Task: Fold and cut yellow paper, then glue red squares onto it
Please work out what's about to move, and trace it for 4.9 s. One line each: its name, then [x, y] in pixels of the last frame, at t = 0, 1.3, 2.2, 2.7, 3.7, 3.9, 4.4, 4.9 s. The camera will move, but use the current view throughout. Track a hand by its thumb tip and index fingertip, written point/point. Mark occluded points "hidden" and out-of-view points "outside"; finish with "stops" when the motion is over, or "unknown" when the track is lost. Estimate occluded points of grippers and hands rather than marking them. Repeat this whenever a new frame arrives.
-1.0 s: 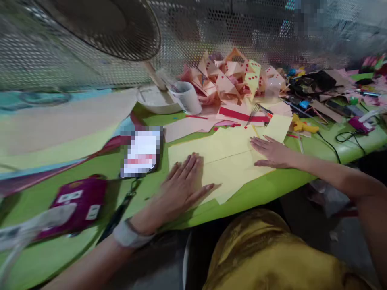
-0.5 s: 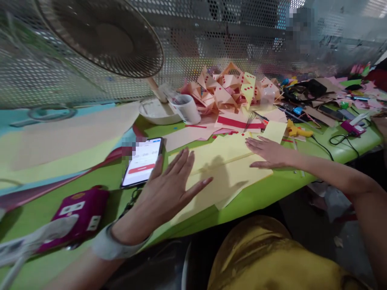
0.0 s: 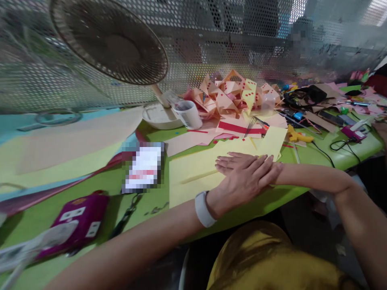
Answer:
folded yellow paper triangle: [212, 160] [224, 162] [225, 157] [225, 157] [229, 158] [231, 157] [223, 160] [215, 163]
left hand: [266, 178]/[280, 167] [230, 196]/[222, 168] [234, 170]/[220, 174] [233, 174]/[219, 180] [237, 173]/[219, 179] [237, 174]/[218, 179] [224, 178]/[205, 185] [183, 184]/[155, 203]
right hand: [244, 163]/[241, 155] [242, 186]/[236, 161] [230, 166]/[237, 167] [227, 174]/[240, 169] [255, 156]/[261, 156] [255, 141]/[262, 140] [235, 168]/[247, 165] [236, 168]/[247, 166]

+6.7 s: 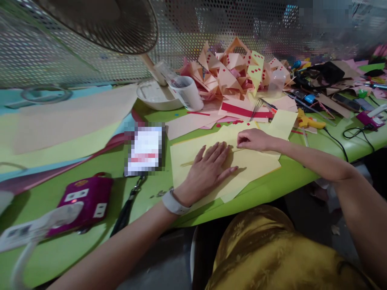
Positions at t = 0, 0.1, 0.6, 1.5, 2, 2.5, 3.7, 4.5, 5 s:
left hand: [235, 169]/[232, 148] [234, 169]/[232, 148] [235, 169]/[232, 146] [237, 170]/[229, 147] [239, 169]/[230, 146] [237, 171]/[228, 147] [210, 166]/[202, 153] [236, 148]/[215, 163] [237, 149]/[217, 162]
right hand: [239, 147]/[239, 147] [239, 147]/[239, 147] [253, 139]/[255, 140] [234, 170]/[230, 149] [236, 169]/[230, 148] [235, 170]/[231, 148] [254, 167]/[249, 140] stops

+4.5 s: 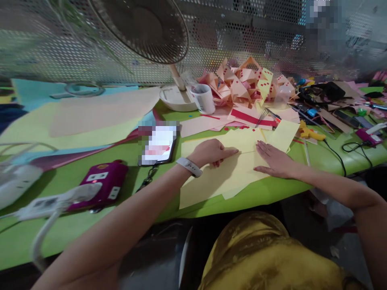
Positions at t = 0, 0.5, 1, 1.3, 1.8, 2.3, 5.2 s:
left hand: [240, 151]/[220, 162] [241, 152]/[221, 162] [241, 154]/[221, 161] [241, 155]/[222, 162] [240, 157]/[223, 161] [239, 158]/[222, 161] [220, 157]/[220, 149]
right hand: [255, 171]/[254, 146] [254, 169]/[255, 146] [259, 162]/[259, 145] [243, 152]/[249, 153] [236, 158]/[246, 155] [236, 157]/[248, 154] unknown

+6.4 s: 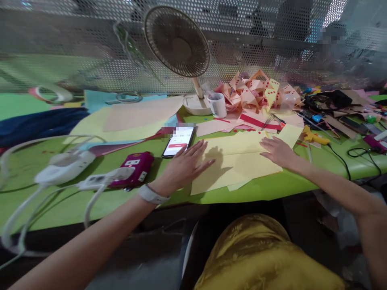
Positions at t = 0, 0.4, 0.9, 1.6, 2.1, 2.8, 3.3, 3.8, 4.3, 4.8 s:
folded yellow paper triangle: [236, 145] [238, 141] [241, 137] [243, 145] [243, 145] [244, 143] [249, 142] [255, 153] [256, 156] [254, 153]
left hand: [212, 162]/[210, 146] [237, 152]/[230, 162] [231, 130]/[229, 137] [236, 137]/[234, 145] [236, 142]/[234, 145] [239, 147]/[241, 143] [242, 154]/[250, 147] [248, 155]/[248, 161] [248, 156]/[245, 165] [246, 153]/[244, 161]
right hand: [260, 154]/[258, 146] [260, 149]/[256, 151] [252, 142]/[244, 138] [246, 156]/[234, 158] [246, 157]/[235, 157] [245, 156]/[237, 157] [244, 147]/[244, 134] [247, 136]/[249, 141] [242, 145]/[256, 149] [240, 143]/[254, 146]

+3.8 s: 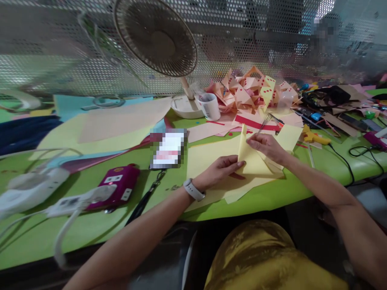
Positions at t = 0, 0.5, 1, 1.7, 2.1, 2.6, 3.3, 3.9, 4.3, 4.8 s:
folded yellow paper triangle: [254, 159] [256, 163] [253, 158] [248, 155] [246, 153] [244, 154] [227, 137] [227, 136] [227, 136] [229, 137]
left hand: [247, 163]/[247, 168] [247, 164]/[244, 172] [245, 160]/[243, 167] [240, 155]/[242, 158] [240, 154]/[241, 160] [240, 155]/[237, 162] [226, 141]/[229, 142] [225, 141]/[224, 146] [226, 141]/[228, 142] [231, 146]/[231, 149]
right hand: [245, 142]/[247, 146] [240, 152]/[255, 155] [237, 149]/[252, 151] [231, 144]/[241, 147] [233, 141]/[238, 148] [235, 141]/[236, 147] [235, 140]/[238, 141] [248, 126]/[250, 133] [235, 141]/[239, 142] [233, 145]/[239, 148]

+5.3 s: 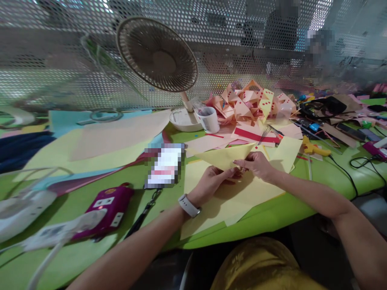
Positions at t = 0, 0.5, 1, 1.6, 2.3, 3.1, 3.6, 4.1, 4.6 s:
folded yellow paper triangle: [227, 156] [225, 156] [223, 156] [223, 155] [225, 156] [220, 156] [221, 157] [223, 148] [226, 154]
left hand: [238, 169]/[240, 170] [237, 168]/[238, 172] [236, 168]/[238, 169] [237, 168]/[238, 172] [237, 169]/[238, 173] [235, 167]/[234, 173] [236, 170]/[235, 170] [220, 162]/[223, 157] [222, 157]/[220, 156]
right hand: [232, 165]/[237, 165] [251, 134]/[252, 144] [231, 165]/[240, 164] [250, 138]/[254, 143] [251, 138]/[253, 142] [242, 148]/[248, 149] [249, 140]/[250, 150] [242, 154]/[244, 152] [246, 145]/[247, 145]

